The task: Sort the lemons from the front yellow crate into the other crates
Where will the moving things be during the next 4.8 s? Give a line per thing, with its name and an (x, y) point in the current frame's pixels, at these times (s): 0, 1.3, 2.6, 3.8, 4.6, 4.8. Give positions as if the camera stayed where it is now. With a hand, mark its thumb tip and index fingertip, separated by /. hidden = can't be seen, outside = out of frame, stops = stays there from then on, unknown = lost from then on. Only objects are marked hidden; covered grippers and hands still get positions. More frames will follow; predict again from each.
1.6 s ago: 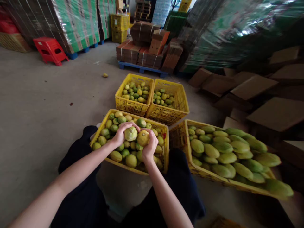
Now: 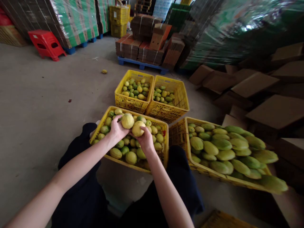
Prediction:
yellow-green bumpy lemon: (127, 121) (138, 121) (127, 120) (136, 133) (147, 134) (147, 132)
ripe yellow lemon: (138, 129) (151, 123) (156, 131) (130, 122) (125, 122) (124, 123)
left hand: (123, 114)/(128, 114) (143, 127)/(141, 114) (124, 114)/(131, 112) (129, 115)/(131, 117) (122, 115)/(127, 113) (122, 114)/(125, 113)
right hand: (141, 126)/(139, 124) (146, 128)/(152, 119) (161, 124)/(155, 122) (127, 135)/(135, 124) (151, 127)/(146, 127) (152, 125)/(148, 125)

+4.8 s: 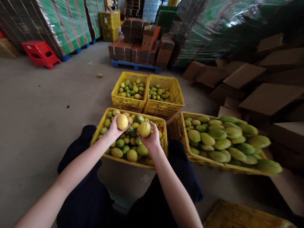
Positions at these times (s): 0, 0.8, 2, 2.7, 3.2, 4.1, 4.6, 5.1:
yellow-green bumpy lemon: (144, 129) (142, 130) (142, 127) (142, 123) (148, 120) (143, 121) (140, 130) (134, 99)
ripe yellow lemon: (123, 122) (127, 128) (126, 123) (129, 118) (132, 117) (131, 118) (127, 121) (112, 113)
left hand: (119, 114)/(122, 113) (124, 118)/(128, 114) (122, 118)/(126, 115) (124, 115)/(129, 114) (136, 123)/(129, 110) (133, 120)/(132, 113) (124, 114)/(131, 114) (109, 111)/(116, 108)
right hand: (149, 122)/(145, 123) (147, 123)/(143, 121) (147, 125)/(144, 120) (145, 119)/(143, 120) (142, 126)/(152, 114) (144, 121)/(143, 117) (143, 123)/(139, 125) (141, 91)/(138, 93)

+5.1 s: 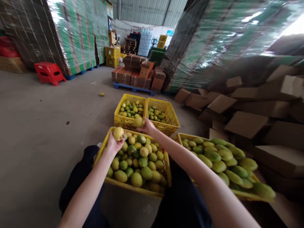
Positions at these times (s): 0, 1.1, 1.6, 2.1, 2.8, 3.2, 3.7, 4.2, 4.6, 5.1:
ripe yellow lemon: (118, 134) hidden (174, 113) hidden hidden hidden hidden hidden hidden hidden
round green-yellow lemon: hidden hidden hidden hidden (138, 136) (161, 141) (160, 141) (167, 146) (157, 150) (151, 152)
large pale green-yellow lemon: hidden hidden hidden hidden hidden hidden hidden (120, 154) (137, 155) (137, 150)
right hand: (145, 115)/(143, 117) (156, 150)/(155, 145) (162, 154)/(162, 150) (159, 152)/(159, 143) (148, 138)/(147, 134) (161, 135)/(160, 137) (162, 135)/(160, 137) (169, 141)/(165, 142) (157, 152)/(156, 148) (145, 157)/(150, 146)

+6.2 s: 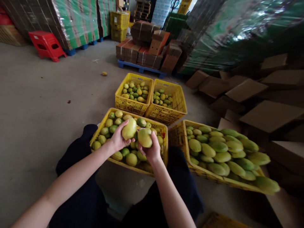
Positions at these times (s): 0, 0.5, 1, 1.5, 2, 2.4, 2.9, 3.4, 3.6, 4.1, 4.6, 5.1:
round green-yellow lemon: (145, 137) (147, 135) (133, 129) (121, 125) (125, 131) (126, 128) (128, 126) (134, 130) (135, 130) (132, 126) (130, 126) (125, 128)
large pale green-yellow lemon: (129, 129) (123, 128) (126, 135) (136, 135) (136, 133) (139, 131) (144, 136) (148, 135) (146, 135) (147, 134) (148, 133) (144, 136)
left hand: (129, 120)/(136, 126) (119, 116)/(127, 120) unknown
right hand: (151, 129)/(139, 131) (147, 130)/(147, 126) (117, 141)/(126, 126) (128, 138)/(134, 126) (130, 135)/(133, 126) (133, 129)/(137, 127) (146, 128)/(142, 131) (150, 129)/(146, 130) (149, 128)/(146, 130) unknown

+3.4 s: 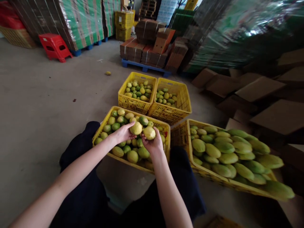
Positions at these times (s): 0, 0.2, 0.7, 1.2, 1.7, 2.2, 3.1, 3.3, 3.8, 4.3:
round green-yellow lemon: (136, 128) (136, 128) (133, 123) (131, 123) (127, 125) (126, 124) (131, 119) (131, 121) (131, 122) (128, 124)
large pale green-yellow lemon: (149, 133) (148, 133) (148, 131) (149, 130) (145, 133) (143, 135) (148, 127) (146, 127) (145, 125) (145, 130)
left hand: (135, 122)/(141, 127) (137, 123)/(140, 126) (136, 132)/(136, 118) (128, 115)/(134, 115) (125, 117)/(128, 117) (123, 117)/(129, 119) (134, 124)/(131, 113) (134, 131)/(129, 114) (133, 128)/(135, 112) (131, 118)/(131, 117)

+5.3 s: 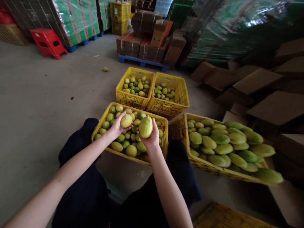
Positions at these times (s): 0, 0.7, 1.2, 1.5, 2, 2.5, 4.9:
round green-yellow lemon: (126, 120) (129, 120) (128, 119) (126, 117) (131, 118) (125, 114) hidden
large pale green-yellow lemon: (146, 127) (144, 126) (146, 127) (146, 123) (146, 122) (145, 124) (179, 88)
left hand: (125, 112)/(130, 116) (128, 117)/(131, 113) (124, 112)/(133, 118) (123, 111)/(133, 116) (136, 127)/(129, 111) (122, 111)/(130, 111) (122, 149)/(115, 146)
right hand: (152, 118)/(143, 120) (148, 120)/(143, 120) (149, 120)/(146, 121) (148, 118)/(144, 121) (141, 127)/(148, 114) (147, 126)/(145, 115) (178, 103)/(176, 104)

